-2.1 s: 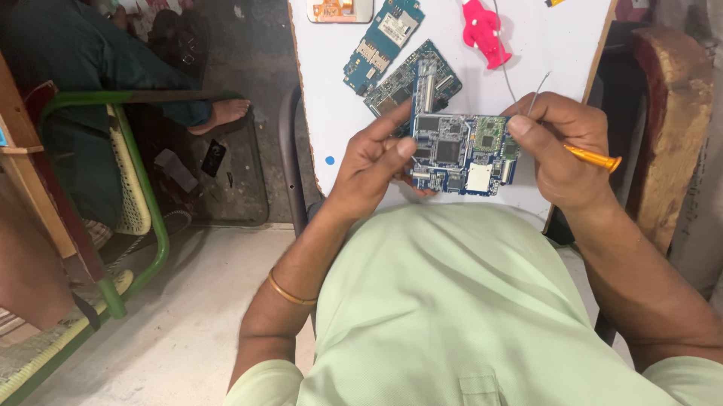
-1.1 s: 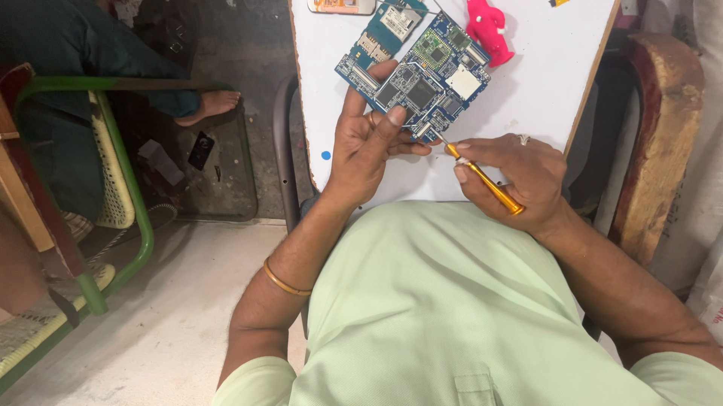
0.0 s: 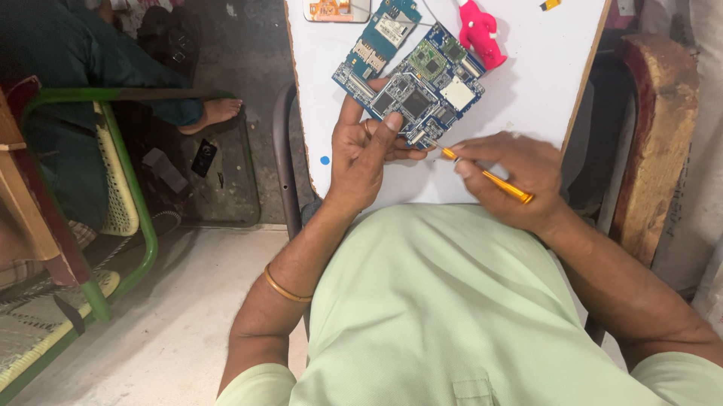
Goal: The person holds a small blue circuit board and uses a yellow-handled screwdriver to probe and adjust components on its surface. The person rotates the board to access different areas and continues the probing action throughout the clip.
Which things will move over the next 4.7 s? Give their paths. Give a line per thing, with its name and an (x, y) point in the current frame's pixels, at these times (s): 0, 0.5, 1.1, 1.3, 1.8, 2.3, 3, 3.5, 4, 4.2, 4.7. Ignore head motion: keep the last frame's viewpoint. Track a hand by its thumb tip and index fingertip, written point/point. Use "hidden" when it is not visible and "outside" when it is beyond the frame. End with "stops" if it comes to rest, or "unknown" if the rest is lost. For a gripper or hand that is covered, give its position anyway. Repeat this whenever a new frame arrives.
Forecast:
blue L-shaped circuit board: (421, 97) (421, 97) (443, 130) (450, 131) (460, 116) (456, 116) (454, 113) (446, 107) (441, 107) (446, 108) (448, 113)
yellow-handled screwdriver: (483, 173) (478, 174) (537, 130) (548, 127) (556, 121) (554, 124) (560, 124) (559, 131) (533, 129) (524, 133) (564, 128)
left hand: (395, 117)/(386, 79) (394, 117)/(387, 82) (413, 137)/(421, 99) (420, 144)/(404, 77) (431, 167)/(431, 135) (423, 156)/(427, 144) (415, 151)/(420, 140) (419, 156)/(417, 145) stops
right hand: (460, 165)/(458, 154) (455, 168)/(451, 156) (506, 127)/(516, 117) (507, 127)/(528, 119) (516, 115)/(539, 113) (514, 121)/(532, 114) (520, 125)/(537, 111) (504, 132)/(537, 113) (499, 115)/(508, 99) (490, 126)/(495, 114) (517, 121)/(538, 116)

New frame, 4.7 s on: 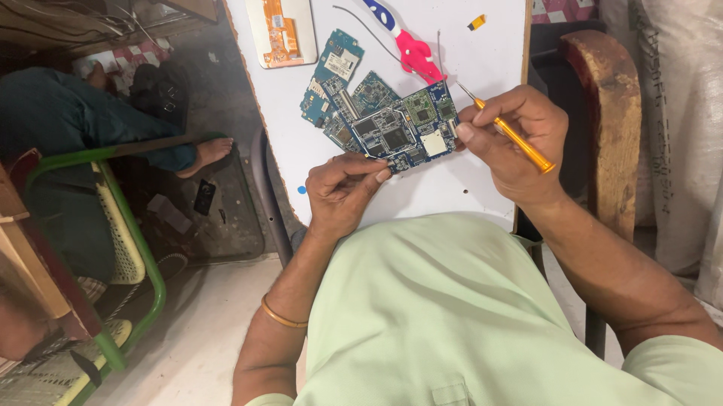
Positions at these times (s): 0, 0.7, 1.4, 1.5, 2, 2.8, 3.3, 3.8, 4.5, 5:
blue L-shaped circuit board: (400, 131) (401, 129) (389, 128) (386, 125) (381, 122) (393, 124) (403, 134) (404, 137) (405, 136) (375, 155)
yellow-handled screwdriver: (507, 131) (505, 134) (504, 138) (513, 153) (499, 162) (517, 152) (443, 206) (441, 206) (484, 188) (492, 149)
left hand: (386, 175)/(382, 164) (367, 163)/(368, 150) (381, 179)/(359, 137) (380, 177)/(356, 133) (376, 172)/(353, 131) (388, 173)/(366, 134) (401, 184)/(386, 151) (402, 186)/(388, 158) (397, 184)/(381, 150) (345, 180)/(336, 123)
right hand: (464, 130)/(481, 123) (460, 139)/(477, 125) (494, 150)/(486, 121) (531, 163)/(479, 140) (470, 142)/(467, 135) (467, 139)/(476, 134) (405, 201)/(412, 190) (405, 198)/(410, 189) (447, 169)/(456, 163) (453, 153)/(451, 140)

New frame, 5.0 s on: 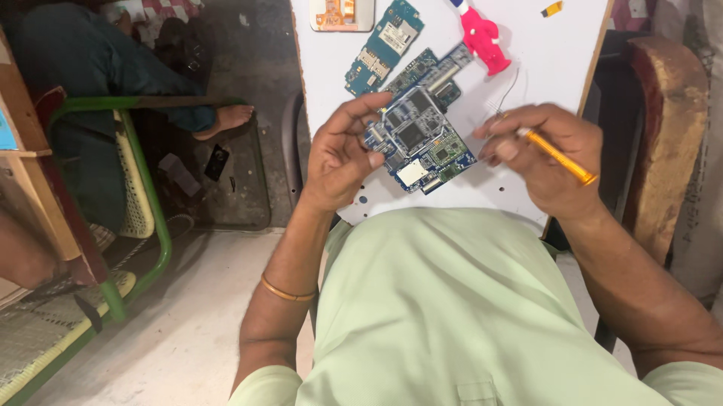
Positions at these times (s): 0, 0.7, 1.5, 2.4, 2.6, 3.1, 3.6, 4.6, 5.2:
blue L-shaped circuit board: (418, 138) (425, 146) (429, 161) (423, 142) (418, 137) (425, 141) (428, 144) (435, 163) (436, 165)
yellow-handled screwdriver: (546, 148) (522, 168) (562, 147) (573, 133) (555, 160) (522, 152) (512, 164) (536, 152) (543, 149)
left hand: (381, 159)/(382, 97) (383, 127)/(391, 108) (398, 124)/(413, 109) (414, 152)/(411, 103) (411, 145)/(403, 97) (417, 149)/(411, 102) (421, 152)/(413, 104) (424, 169)/(428, 119) (426, 171)/(431, 124)
right hand: (503, 147)/(501, 132) (474, 167)/(481, 155) (498, 143)/(529, 125) (526, 129)/(540, 90) (530, 126)/(532, 106) (489, 135)/(498, 118) (481, 142)/(490, 130) (482, 147)/(508, 118) (490, 133)/(505, 117)

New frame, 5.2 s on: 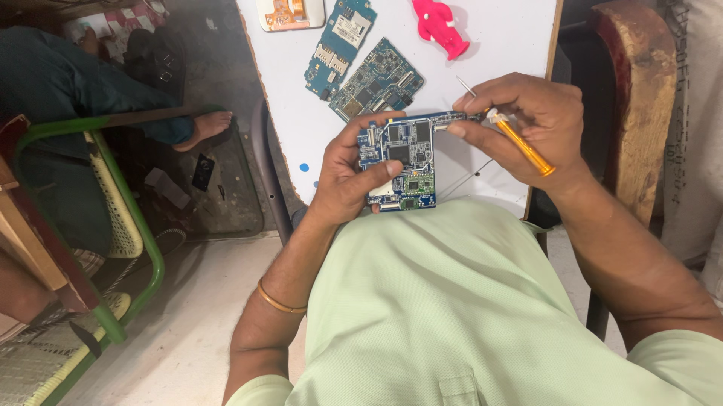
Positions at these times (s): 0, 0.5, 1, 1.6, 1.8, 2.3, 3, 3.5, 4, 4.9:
blue L-shaped circuit board: (407, 159) (397, 137) (404, 138) (407, 155) (412, 160) (424, 151) (365, 91) (395, 100) (417, 100) (408, 105)
yellow-handled screwdriver: (509, 132) (503, 146) (485, 144) (528, 120) (514, 130) (521, 117) (578, 88) (482, 142) (523, 135) (499, 135)
left hand: (399, 166)/(398, 118) (390, 146)/(379, 97) (398, 150)/(385, 99) (402, 162)/(393, 112) (404, 166)/(402, 116) (403, 166)/(403, 106) (359, 134)/(324, 77) (378, 144)/(370, 98) (371, 136)/(376, 100) (366, 135)/(371, 120)
right hand: (456, 121)/(468, 104) (473, 125)/(478, 110) (450, 130)/(463, 124) (477, 118)/(497, 94) (458, 128)/(479, 104) (472, 109)/(487, 92) (555, 79)/(570, 46) (442, 134)/(446, 123) (478, 118)/(475, 117) (450, 131)/(459, 123)

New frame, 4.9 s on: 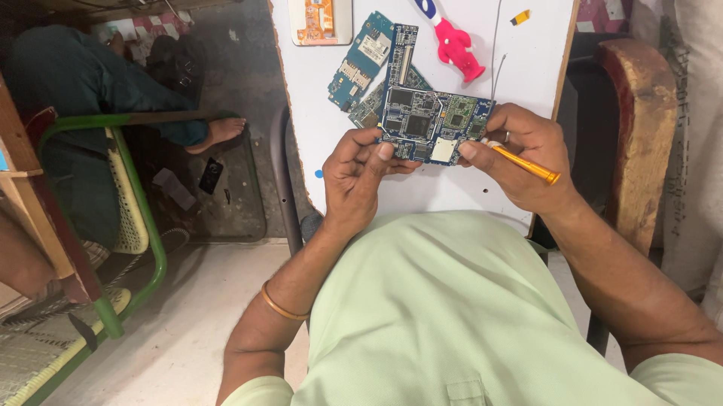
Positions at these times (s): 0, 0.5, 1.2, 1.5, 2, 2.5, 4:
blue L-shaped circuit board: (426, 122) (407, 110) (405, 112) (406, 110) (406, 112) (404, 109) (421, 125)
yellow-handled screwdriver: (512, 157) (519, 160) (509, 176) (496, 189) (496, 188) (495, 190) (522, 168)
left hand: (383, 148)/(389, 134) (361, 131)/(371, 117) (360, 130)/(370, 117) (363, 132)/(368, 116) (363, 133)/(368, 117) (363, 133)/(368, 117) (376, 143)/(382, 127)
right hand: (465, 150)/(473, 143) (482, 143)/(468, 147) (475, 161)/(483, 150) (461, 170)/(476, 165) (462, 167)/(475, 161) (463, 171)/(475, 165) (460, 166)/(485, 150)

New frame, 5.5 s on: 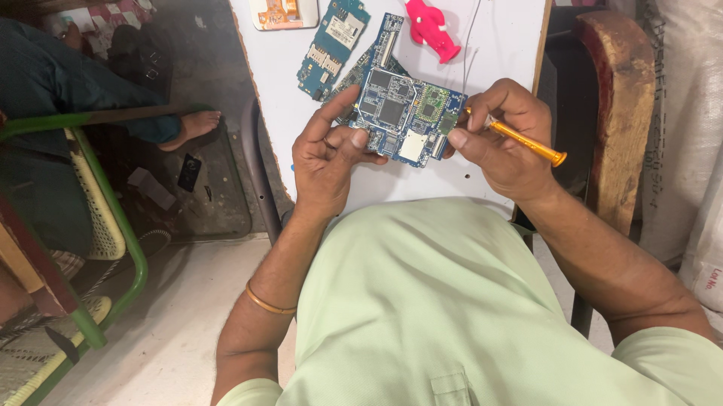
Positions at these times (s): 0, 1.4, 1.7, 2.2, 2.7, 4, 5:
blue L-shaped circuit board: (401, 111) (389, 100) (390, 101) (406, 115) (417, 122) (415, 115) (410, 104)
yellow-handled screwdriver: (512, 133) (442, 189) (446, 187) (450, 183) (436, 187) (509, 125) (519, 121)
left hand: (364, 135)/(354, 93) (354, 126)/(334, 96) (357, 125)/(334, 98) (372, 131)/(347, 98) (380, 138)/(359, 99) (378, 147)/(368, 99) (376, 145)/(376, 133)
right hand: (458, 136)/(477, 128) (413, 173)/(420, 163) (416, 177)/(421, 168) (412, 165)/(428, 164) (407, 172)/(412, 171) (465, 115)/(495, 92) (474, 115)/(494, 90)

